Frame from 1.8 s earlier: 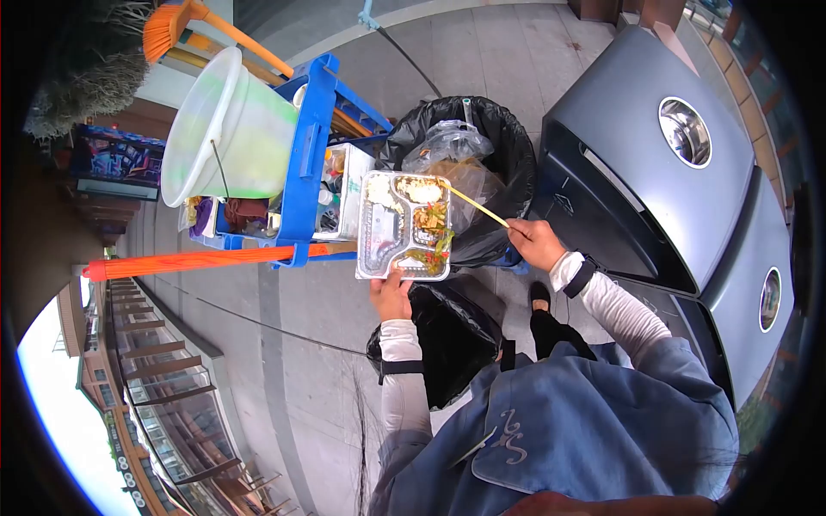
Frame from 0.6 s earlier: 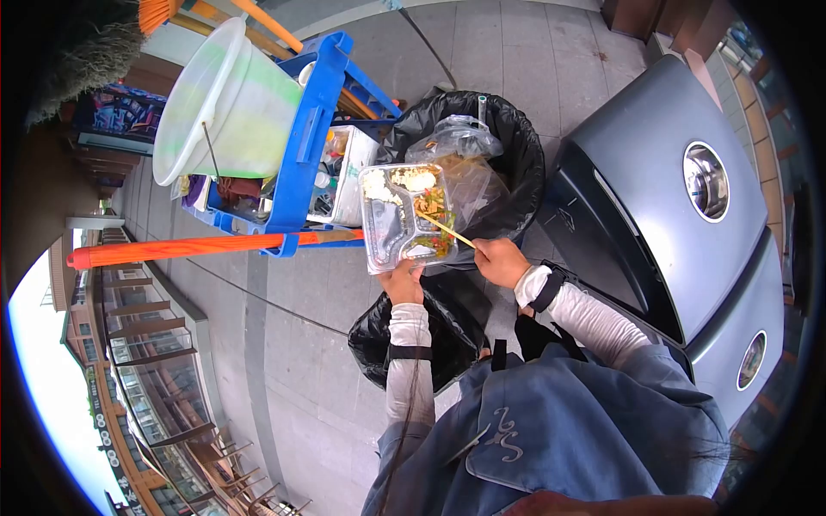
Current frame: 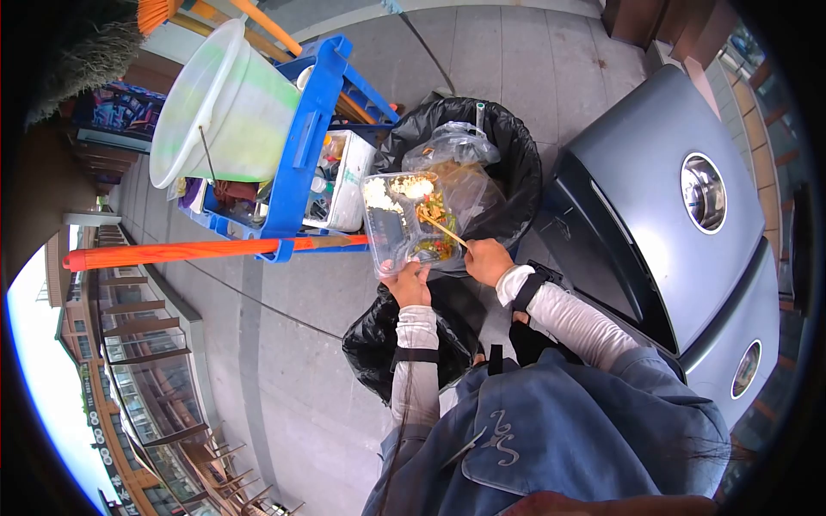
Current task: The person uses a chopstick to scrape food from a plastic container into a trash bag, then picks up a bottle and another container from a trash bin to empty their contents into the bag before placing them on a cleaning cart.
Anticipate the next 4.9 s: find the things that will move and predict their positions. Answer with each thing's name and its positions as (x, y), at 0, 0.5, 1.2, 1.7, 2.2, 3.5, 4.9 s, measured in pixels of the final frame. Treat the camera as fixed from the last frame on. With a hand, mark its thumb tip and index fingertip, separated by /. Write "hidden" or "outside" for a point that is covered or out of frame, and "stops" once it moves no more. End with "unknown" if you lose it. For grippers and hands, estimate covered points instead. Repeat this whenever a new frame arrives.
clear plastic compartment food container: (409, 223) (406, 220) (400, 224) (400, 226) (401, 226) (392, 225) (391, 270)
wooden chopstick: (448, 232) (464, 223) (447, 228) (463, 220) (470, 223) (455, 247) (497, 221)
left hand: (415, 263)/(390, 258) (414, 258)/(389, 258) (408, 264)/(382, 259) (406, 265)/(381, 264) (406, 263)/(382, 260) (405, 258)/(383, 263) (383, 314)/(366, 304)
right hand: (467, 255)/(471, 254) (479, 247)/(483, 240) (469, 248)/(474, 247) (489, 243)/(491, 241) (493, 248)/(495, 246) (482, 268)/(487, 264) (519, 258)/(518, 251)

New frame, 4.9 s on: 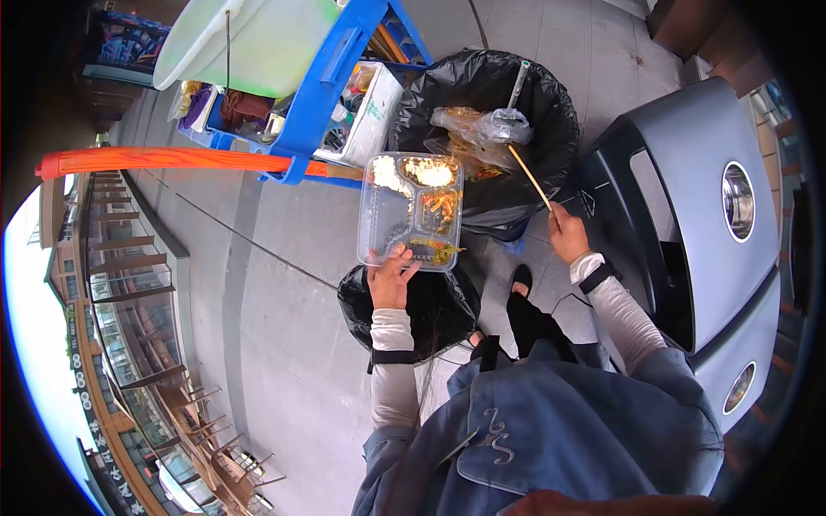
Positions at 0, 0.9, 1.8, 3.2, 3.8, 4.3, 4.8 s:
clear plastic compartment food container: (410, 212) (286, 390) (174, 321) (142, 140) (152, 111) (154, 109) (157, 104)
wooden chopstick: (532, 179) (331, 375) (179, 330) (101, 152) (114, 122) (121, 116) (128, 115)
left hand: (396, 260)/(376, 247) (279, 423)/(275, 405) (158, 343)/(163, 331) (121, 137)/(129, 130) (135, 96)/(148, 86) (137, 93)/(150, 83) (139, 88)/(152, 82)
right hand: (549, 222)/(548, 215) (355, 397)/(345, 384) (180, 338)/(186, 333) (93, 149)/(103, 149) (108, 116)/(117, 119) (117, 111)/(124, 113) (126, 114)/(130, 117)

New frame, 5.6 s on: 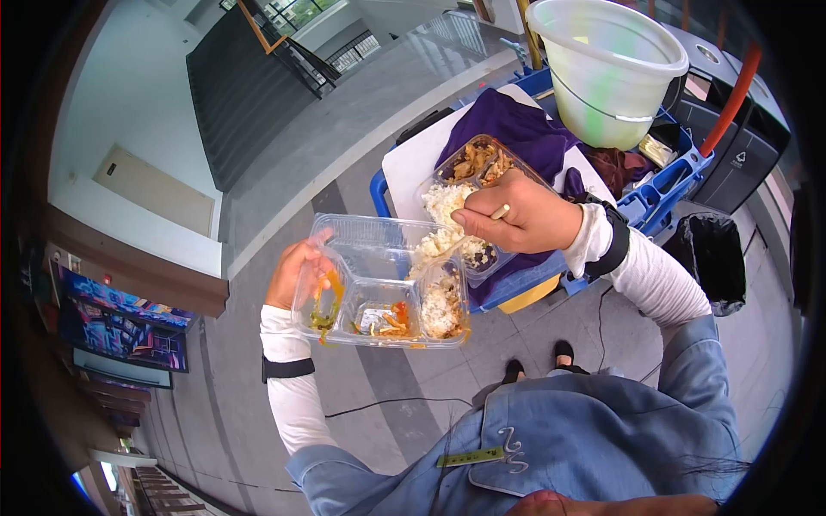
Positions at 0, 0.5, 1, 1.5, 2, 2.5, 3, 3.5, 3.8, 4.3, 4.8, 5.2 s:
clear plastic compartment food container: (383, 280) (388, 271) (392, 269) (388, 271) (383, 278) (383, 279) (389, 283) (386, 279) (383, 280) (383, 273) (381, 258) (383, 259)
wooden chopstick: (458, 243) (486, 220) (492, 238) (493, 234) (512, 211) (517, 232) (497, 241) (511, 257) (520, 241) (517, 228) (538, 261) (519, 275)
left hand: (311, 249)/(331, 234) (314, 238)/(335, 225) (317, 236)/(338, 226) (317, 236)/(336, 224) (313, 242)/(335, 227) (311, 244)/(334, 228) (318, 245)/(341, 228) (318, 241)/(341, 226) (314, 243)/(336, 229) (311, 240)/(332, 226) (303, 236)/(322, 220) (306, 233)/(325, 219)
right hand: (464, 222)/(488, 227) (491, 208)/(512, 221) (499, 232)/(522, 237) (507, 217)/(523, 232) (519, 194)/(536, 212) (537, 225)/(554, 241) (516, 212)/(530, 229) (527, 248)/(543, 258) (534, 242)/(550, 252) (532, 215)/(545, 231) (576, 220)/(562, 252) (529, 253)/(536, 272)

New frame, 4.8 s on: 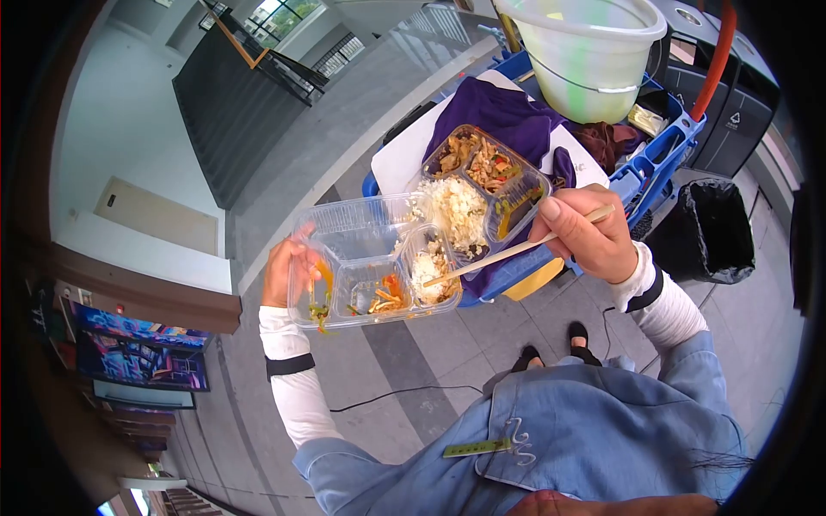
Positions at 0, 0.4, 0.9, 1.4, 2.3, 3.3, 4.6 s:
clear plastic compartment food container: (374, 259) (376, 260) (375, 264) (369, 261) (372, 262) (356, 271) (647, 332)
wooden chopstick: (516, 249) (498, 266) (495, 276) (498, 266) (511, 224) (521, 242) (765, 348)
left hand: (295, 246)/(314, 228) (298, 243)/(316, 227) (299, 243)/(317, 230) (294, 243)/(313, 231) (296, 241)/(315, 232) (281, 265)/(299, 250) (608, 368)/(606, 341)
right hand: (551, 203)/(543, 237) (504, 242)/(517, 260) (504, 272)/(527, 277) (520, 256)/(514, 266) (552, 205)/(538, 225) (554, 231)/(547, 244) (780, 359)/(772, 362)

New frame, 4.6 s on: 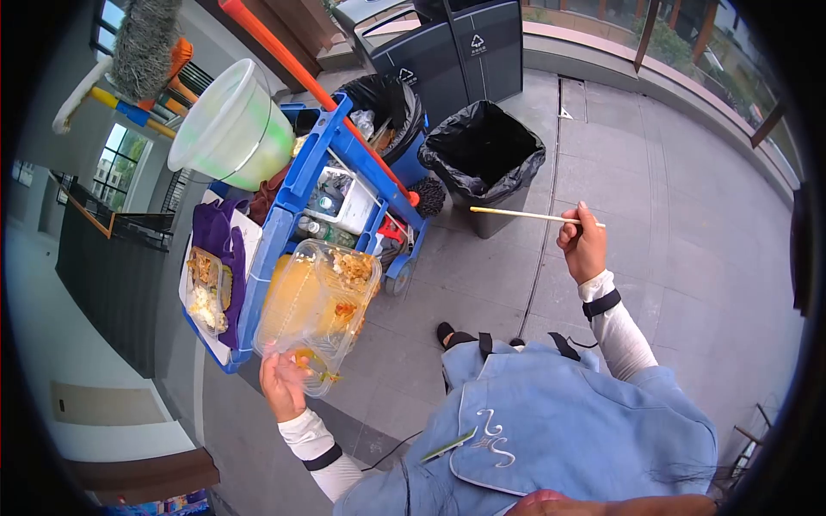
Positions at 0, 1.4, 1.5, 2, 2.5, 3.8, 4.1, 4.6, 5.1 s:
wooden chopstick: (537, 217) (569, 30) (552, 16) outside (473, 18) (638, 141) (648, 190) (556, 174) (517, 102)
left hand: (270, 357)/(274, 339) (429, 112)/(433, 124) (452, 91)/(455, 101) outside/(492, 9) (469, 12)/(471, 19) (632, 141)/(623, 143) (647, 194)/(633, 194) (555, 159)/(549, 163) (508, 175)/(515, 179)
right hand: (584, 204)/(570, 218) (585, 20)/(583, 26) (567, 7)/(564, 13) outside (489, 2)/(490, 7) (537, 81)/(545, 84) (575, 138)/(581, 139) (569, 147)/(576, 151) (540, 97)/(548, 103)

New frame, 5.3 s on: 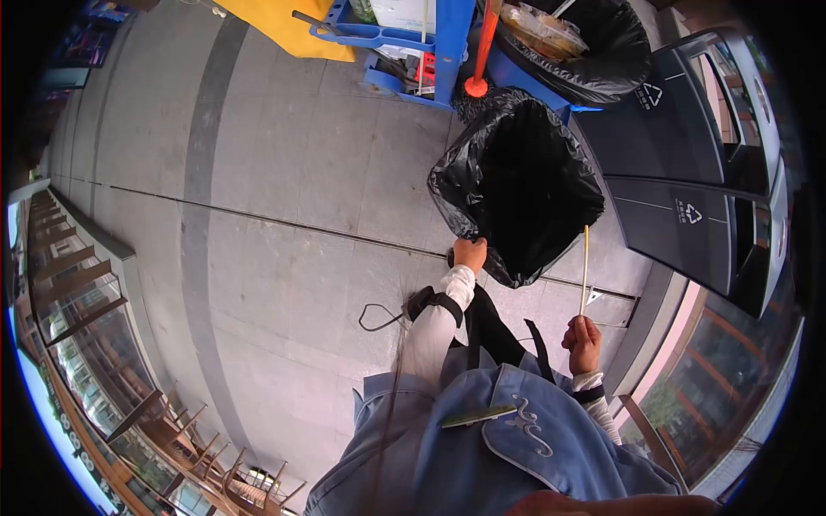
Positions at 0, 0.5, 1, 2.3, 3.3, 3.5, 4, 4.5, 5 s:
wooden chopstick: (585, 273) (515, 239) (302, 163) outside outside outside outside outside outside
square trash bin with black liner: (516, 187) (354, 210) (173, 231) (153, 22) outside outside outside outside hidden
left hand: (479, 236)/(478, 247) (316, 271)/(315, 266) (181, 290)/(181, 285) (138, 48)/(141, 48) outside outside unknown
right hand: (582, 316)/(571, 326) (507, 299)/(496, 308) (304, 215)/(304, 229) outside outside outside outside outside outside

